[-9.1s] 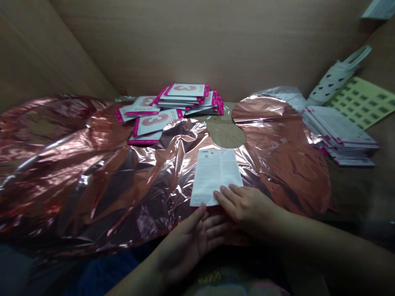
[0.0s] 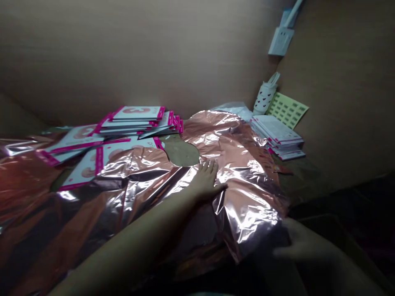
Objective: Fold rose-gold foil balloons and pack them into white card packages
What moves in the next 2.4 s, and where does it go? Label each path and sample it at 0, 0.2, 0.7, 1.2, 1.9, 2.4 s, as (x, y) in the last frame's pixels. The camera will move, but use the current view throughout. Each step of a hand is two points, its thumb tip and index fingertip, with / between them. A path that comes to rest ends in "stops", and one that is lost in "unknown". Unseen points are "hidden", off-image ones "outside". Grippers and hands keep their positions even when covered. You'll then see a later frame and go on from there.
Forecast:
rose-gold number 3 foil balloon: (148, 193) (150, 193) (154, 194) (156, 195) (162, 190) (160, 193)
left hand: (228, 185)/(218, 165) (230, 183)/(219, 165) (235, 190)/(227, 166) (243, 207)/(236, 175) (244, 209)/(238, 174) (209, 187)/(214, 187)

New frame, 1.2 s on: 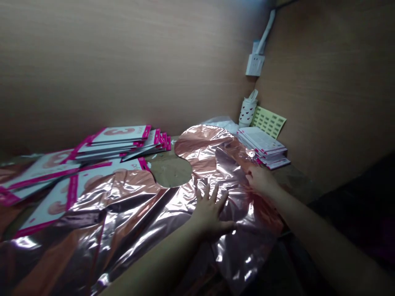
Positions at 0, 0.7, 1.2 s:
rose-gold number 3 foil balloon: (142, 226) (149, 219) (146, 223)
left hand: (238, 228)/(229, 192) (239, 230)/(230, 191) (200, 210)/(206, 208)
right hand: (243, 180)/(243, 177) (251, 216)/(254, 192) (237, 208)/(232, 192)

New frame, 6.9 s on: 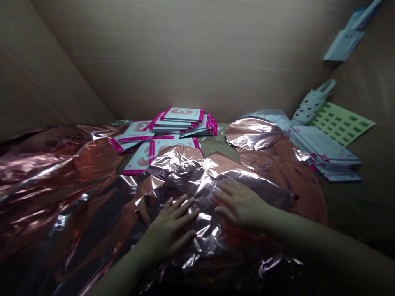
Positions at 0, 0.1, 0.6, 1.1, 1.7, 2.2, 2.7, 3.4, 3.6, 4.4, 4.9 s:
rose-gold number 3 foil balloon: (188, 191) (192, 191) (196, 192) (206, 188) (209, 188) (203, 202) (228, 191) (208, 181) (208, 175) (202, 188) (202, 195)
left hand: (192, 233)/(201, 212) (191, 232)/(200, 211) (189, 228)/(202, 212) (231, 240)/(236, 202) (224, 225)/(239, 214) (208, 178)/(204, 176) (256, 145)/(264, 152) (298, 209)/(297, 188) unknown
right hand: (214, 215)/(212, 199) (231, 189)/(231, 167) (249, 182)/(249, 182) (289, 192)/(285, 195) (302, 215)/(294, 195) (264, 233)/(258, 205) (299, 151)/(301, 150) (297, 154)/(291, 151) (274, 185)/(265, 182) (274, 183)/(273, 181) (285, 199)/(280, 200)

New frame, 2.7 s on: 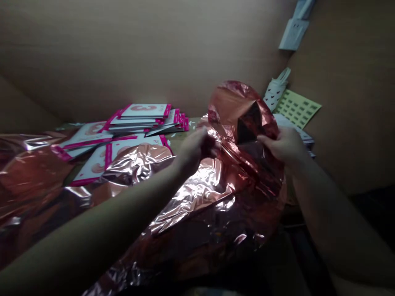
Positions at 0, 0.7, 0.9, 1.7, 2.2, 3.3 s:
rose-gold number 3 foil balloon: (191, 187) (173, 180) (167, 175) (165, 189) (164, 196) (167, 195)
left hand: (213, 137)/(224, 143) (263, 193)/(263, 174) unknown
right hand: (256, 139)/(259, 138) (256, 142)/(252, 140) (235, 174)/(230, 173) (237, 173)/(239, 171) (249, 186)/(246, 187) (261, 202)/(255, 201)

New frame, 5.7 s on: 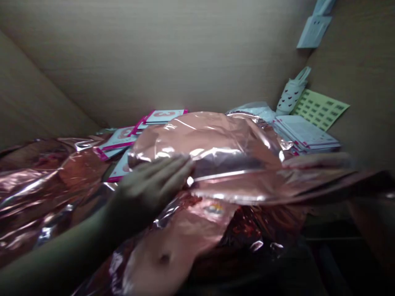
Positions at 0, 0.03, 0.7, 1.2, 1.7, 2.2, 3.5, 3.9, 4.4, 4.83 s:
rose-gold number 3 foil balloon: (194, 177) (198, 177) (177, 196) (176, 198) (177, 195) (179, 192) (164, 197) (167, 185) stops
left hand: (180, 183)/(199, 166) (180, 198)/(200, 183) (187, 239)/(197, 239) (248, 244)/(259, 230) (235, 246)/(237, 212) (215, 228)/(228, 212) unknown

